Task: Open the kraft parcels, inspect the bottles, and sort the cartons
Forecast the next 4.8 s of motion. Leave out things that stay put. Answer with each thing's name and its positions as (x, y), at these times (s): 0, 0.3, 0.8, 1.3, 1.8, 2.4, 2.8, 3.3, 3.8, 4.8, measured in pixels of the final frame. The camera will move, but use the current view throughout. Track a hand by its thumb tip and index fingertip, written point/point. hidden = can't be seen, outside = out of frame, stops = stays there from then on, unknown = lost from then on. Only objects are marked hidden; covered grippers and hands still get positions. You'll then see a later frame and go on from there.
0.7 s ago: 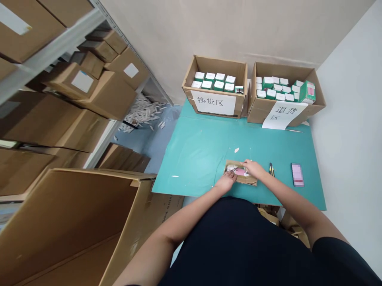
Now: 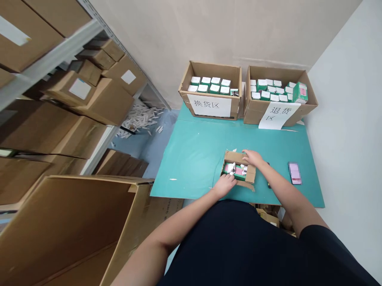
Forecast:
long kraft parcel box: (239, 170) (239, 174) (240, 173) (239, 174) (240, 173) (241, 172) (240, 171) (240, 172) (237, 165) (237, 160)
green and white product carton: (236, 170) (236, 170) (236, 170) (236, 170) (235, 174) (233, 172) (231, 170) (231, 169) (229, 160) (223, 157)
left hand: (233, 182)/(235, 183) (234, 189)/(237, 184) (230, 185)/(230, 183) (230, 184)/(227, 183) (231, 183)/(231, 179) (229, 180)/(232, 170) (229, 177)/(221, 163) (228, 179)/(224, 165) (221, 167)/(223, 166) (213, 166)/(214, 150)
right hand: (243, 158)/(242, 153) (242, 169)/(242, 170) (243, 181)/(243, 179) (253, 179)/(255, 181) (239, 175)/(238, 173) (236, 176)/(236, 169) (238, 178)/(237, 166) (237, 179)/(237, 165) (232, 170)/(233, 156) (231, 168)/(233, 149)

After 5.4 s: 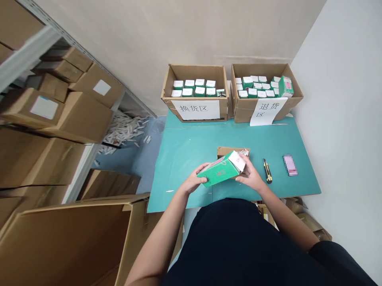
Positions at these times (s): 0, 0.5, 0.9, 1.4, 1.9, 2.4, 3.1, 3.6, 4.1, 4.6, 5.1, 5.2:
green and white product carton: (221, 169) (217, 182) (201, 186) (199, 177) (195, 178) (193, 177) (194, 179) (192, 180) (191, 178) stops
pale blue bottle: hidden hidden hidden hidden hidden hidden (196, 181) (196, 181) (194, 182) (193, 182) (184, 173) (188, 170)
left hand: (208, 178)/(212, 164) (210, 196)/(211, 178) (207, 194)/(200, 178) (204, 186)/(198, 172) (198, 182)/(193, 170) (196, 181)/(193, 172) (187, 180)/(189, 179) (187, 180)/(189, 179) (186, 179)/(188, 178) (187, 179)/(188, 178) (183, 177)/(184, 174) (176, 178)/(177, 173)
right hand: (234, 178)/(238, 154) (216, 192)/(216, 174) (202, 193)/(198, 179) (197, 166)/(198, 167) (199, 171)/(197, 171) (194, 179)/(194, 176) (204, 175)/(198, 174) (200, 174)/(191, 174) (190, 180)/(188, 179) (192, 180)/(190, 179) (189, 173)/(178, 158) (193, 169)/(184, 151)

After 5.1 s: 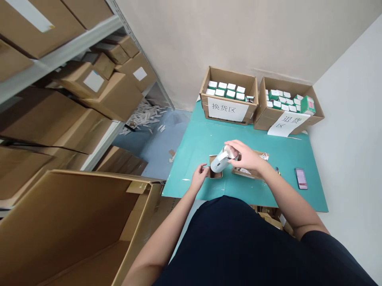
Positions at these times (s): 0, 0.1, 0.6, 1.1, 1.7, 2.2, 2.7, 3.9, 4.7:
pale blue bottle: (223, 160) (228, 158) (236, 167) (237, 171) (237, 166) (234, 172) (229, 179) (216, 164) (216, 171)
left hand: (209, 166)/(207, 165) (204, 165)/(203, 162) (238, 181)/(233, 163) (235, 185)/(241, 176) (241, 184)/(231, 167) (236, 188)/(230, 171) (227, 195)/(229, 178) (211, 170)/(212, 171) (210, 168)/(211, 171)
right hand: (230, 160)/(222, 145) (236, 157)/(230, 141) (248, 159)/(236, 144) (247, 157)/(236, 151) (244, 160)/(240, 151) (239, 163)/(237, 148) (232, 172)/(226, 155) (218, 169)/(216, 152) (218, 179)/(210, 167)

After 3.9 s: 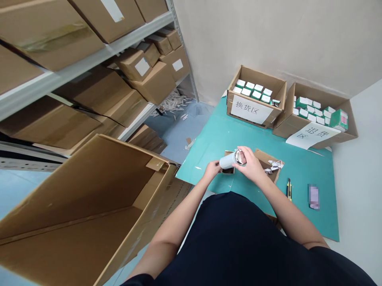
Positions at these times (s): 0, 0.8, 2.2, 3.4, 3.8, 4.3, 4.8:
left hand: (224, 165)/(224, 166) (223, 163)/(223, 166) (226, 161)/(227, 158) (225, 172)/(226, 169) (224, 170)/(226, 168) (224, 170)/(223, 166) (222, 167)/(223, 161)
right hand: (233, 165)/(234, 148) (229, 174)/(224, 161) (234, 159)/(234, 157) (232, 172)/(230, 167) (233, 169)/(230, 166) (232, 169)/(233, 166) (228, 170)/(228, 162)

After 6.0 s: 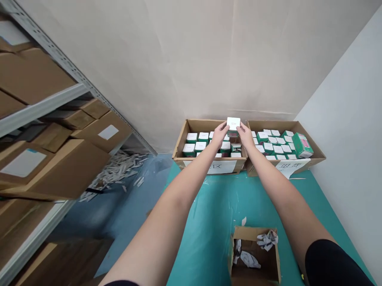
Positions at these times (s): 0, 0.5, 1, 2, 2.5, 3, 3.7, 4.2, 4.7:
long kraft parcel box: (255, 257) (255, 257) (255, 257) (255, 257) (258, 257) outside outside hidden hidden
green and white product carton: (233, 126) (235, 127) (235, 131) (239, 137) stops
left hand: (230, 125)/(231, 121) (232, 123)/(233, 121) (232, 128)/(233, 127) (227, 188)/(227, 183) unknown
right hand: (236, 126)/(237, 119) (237, 125)/(237, 121) (236, 131)/(235, 129) (287, 197)/(283, 191) (272, 252)/(271, 235) outside/(292, 261) outside unknown

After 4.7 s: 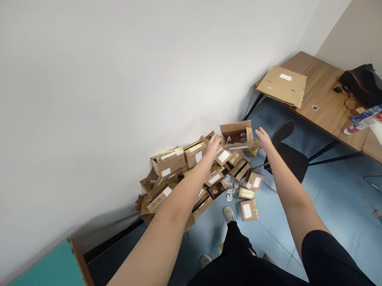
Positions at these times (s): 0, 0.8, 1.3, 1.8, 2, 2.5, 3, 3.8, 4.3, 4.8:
left hand: (220, 138)/(217, 133) (200, 196)/(200, 190) outside outside outside outside outside outside outside outside
right hand: (254, 131)/(258, 127) (241, 172)/(241, 166) (166, 265)/(169, 244) outside outside outside outside outside outside outside

